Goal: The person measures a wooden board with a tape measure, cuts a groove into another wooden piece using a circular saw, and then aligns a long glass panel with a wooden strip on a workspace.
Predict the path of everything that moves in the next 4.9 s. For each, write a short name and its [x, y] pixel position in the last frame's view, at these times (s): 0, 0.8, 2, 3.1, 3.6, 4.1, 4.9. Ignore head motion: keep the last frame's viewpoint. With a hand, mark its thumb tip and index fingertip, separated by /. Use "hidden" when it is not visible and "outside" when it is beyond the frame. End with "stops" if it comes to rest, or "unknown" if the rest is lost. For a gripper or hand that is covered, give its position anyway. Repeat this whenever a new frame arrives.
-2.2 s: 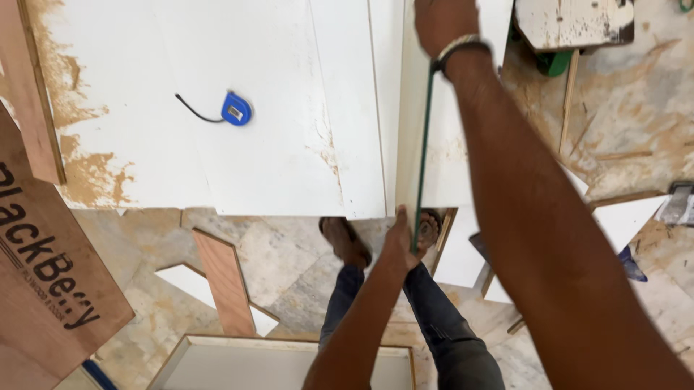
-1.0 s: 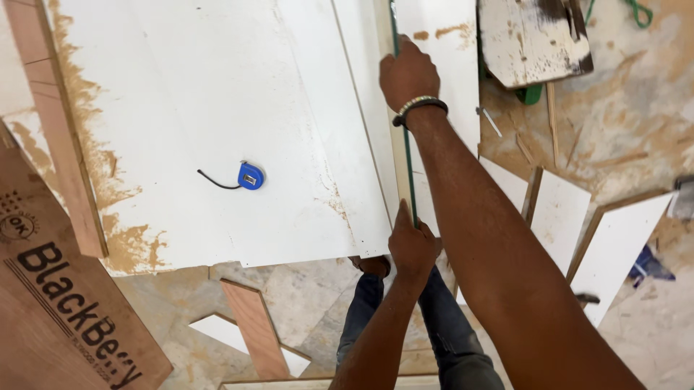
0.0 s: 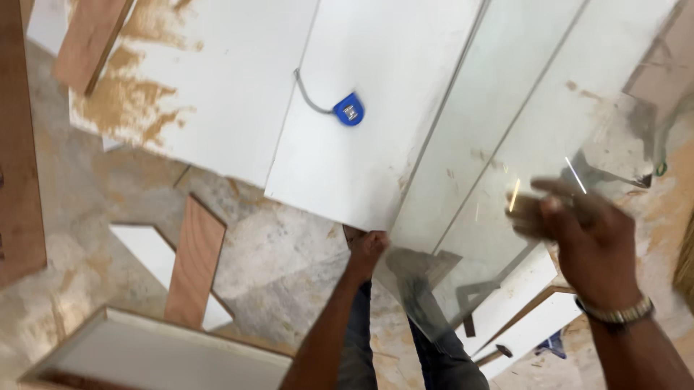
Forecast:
long glass panel: [510, 152] [285, 141] [323, 93] [349, 102] stops
blue tape measure: [348, 109] hidden [463, 242] [498, 212] [506, 209] stops
long white laminated strip: [412, 92] [412, 92] [412, 92] [412, 92] [412, 92] [471, 69] [532, 114]
left hand: [391, 244]/[368, 226] [252, 205]/[245, 224] [288, 164]/[270, 152] [430, 208]/[425, 174] [432, 207]/[432, 175] [432, 206]/[430, 174] [458, 235]/[459, 197]
right hand: [546, 197]/[536, 180] [339, 100]/[340, 97] [450, 243]/[465, 233] [494, 222]/[512, 216] [489, 221]/[513, 217] [449, 241]/[468, 232] [442, 241]/[448, 234]

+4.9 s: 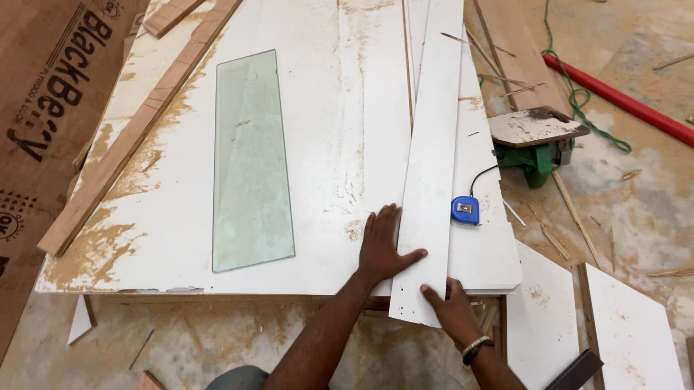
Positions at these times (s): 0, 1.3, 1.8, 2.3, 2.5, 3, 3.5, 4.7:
long white laminated strip: [434, 141] [429, 140] [388, 137] [376, 156] [383, 161] [386, 210] [387, 203] [387, 201]
left hand: [424, 251]/[396, 207] [410, 244]/[403, 230] [386, 246]/[365, 224] [354, 225]/[335, 205] [374, 249]/[348, 221] [380, 259]/[356, 231] [377, 262]/[355, 235] [374, 264]/[355, 238]
right hand: [426, 283]/[438, 283] [414, 275]/[418, 263] [396, 259]/[395, 268] [414, 294]/[428, 326] [418, 305]/[434, 335] [406, 300]/[396, 310] [402, 297]/[394, 303] [401, 293]/[396, 303]

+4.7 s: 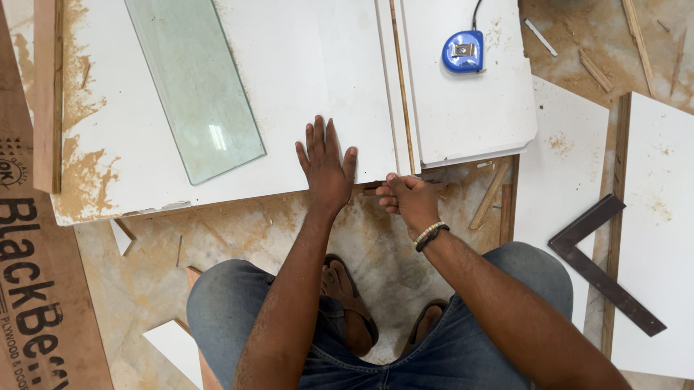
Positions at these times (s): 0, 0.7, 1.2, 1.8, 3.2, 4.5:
long white laminated strip: [356, 65] [354, 70] outside outside [347, 11] [354, 22]
left hand: [353, 148]/[327, 122] [353, 150]/[327, 123] [389, 52]/[322, 30] [383, 41]/[325, 27] [386, 43]/[325, 26] [341, 14]/outside

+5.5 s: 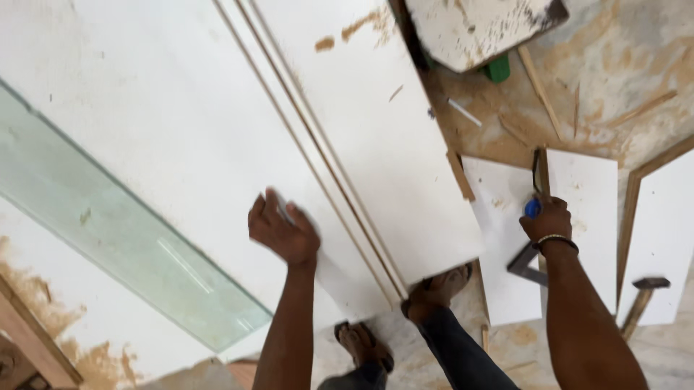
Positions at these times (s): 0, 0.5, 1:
blue tape measure: [532, 208] [527, 209] [517, 212]
long white laminated strip: [255, 141] [252, 142] [296, 177]
green circular saw: [486, 30] [482, 29] [538, 133]
right hand: [526, 204]/[541, 185] [515, 41]/[498, 38] [652, 203]/[596, 199]

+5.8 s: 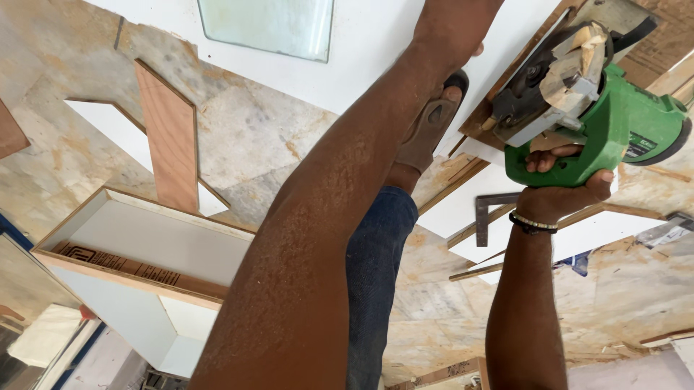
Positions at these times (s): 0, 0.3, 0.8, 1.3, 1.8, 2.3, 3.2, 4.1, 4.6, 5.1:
green circular saw: [586, 103] [619, 70] [678, 20] [693, 10] outside outside outside hidden hidden hidden
right hand: [616, 177]/[558, 159] [659, 154]/[595, 136] outside/[637, 101] outside/[642, 92] outside outside outside unknown

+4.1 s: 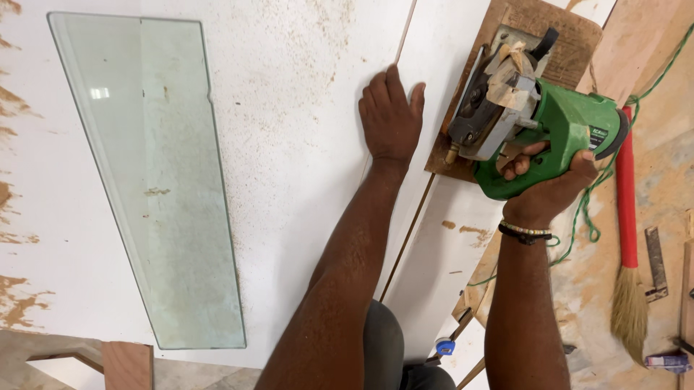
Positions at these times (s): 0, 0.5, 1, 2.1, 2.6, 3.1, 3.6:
long white laminated strip: [428, 70] [428, 70] [428, 70] [412, 23] [409, 30] [410, 21] [414, 14]
green circular saw: [531, 114] [558, 55] [580, 6] [540, 251] [539, 252] [551, 251] [557, 246]
left hand: [421, 84]/[388, 66] [410, 83]/[388, 65] [409, 80]/[387, 66] [460, 71]/[404, 12] [455, 76]/[401, 17] [476, 43]/outside [470, 34]/outside
right hand: [597, 155]/[536, 156] [632, 95]/[562, 104] [665, 46]/[585, 61] [582, 266]/[542, 262] [587, 265]/[543, 262] [601, 258]/[552, 260] [611, 255]/[560, 258]

